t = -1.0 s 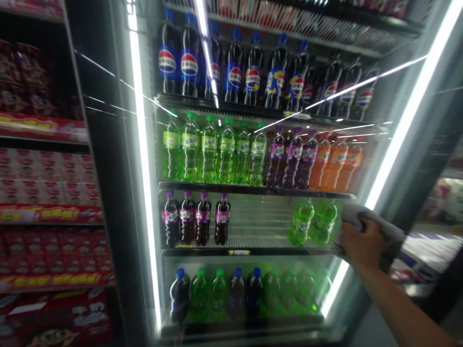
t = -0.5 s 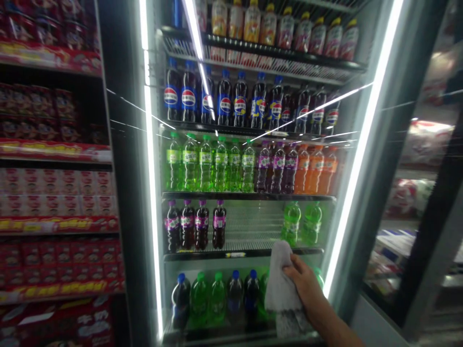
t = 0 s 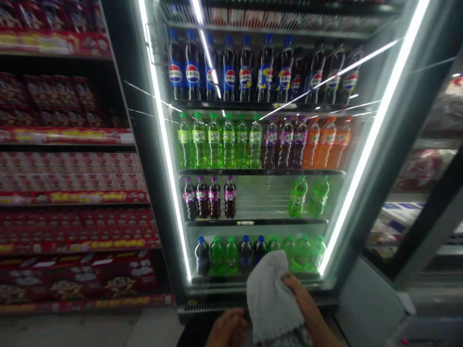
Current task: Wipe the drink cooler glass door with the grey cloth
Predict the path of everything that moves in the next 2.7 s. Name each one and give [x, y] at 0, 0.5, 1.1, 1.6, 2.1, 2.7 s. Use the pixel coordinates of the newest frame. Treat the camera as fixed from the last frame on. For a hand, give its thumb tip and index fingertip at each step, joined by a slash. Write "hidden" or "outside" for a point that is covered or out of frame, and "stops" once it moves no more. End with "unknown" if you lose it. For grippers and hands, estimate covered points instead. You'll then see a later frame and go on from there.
grey cloth: [273, 301] [260, 330] [257, 319] outside [252, 346] outside
right hand: [281, 278]/[272, 271] [279, 296]/[270, 285] [272, 307]/[266, 293] [269, 328]/[262, 312] [271, 315]/[263, 308] [270, 316]/[260, 311]

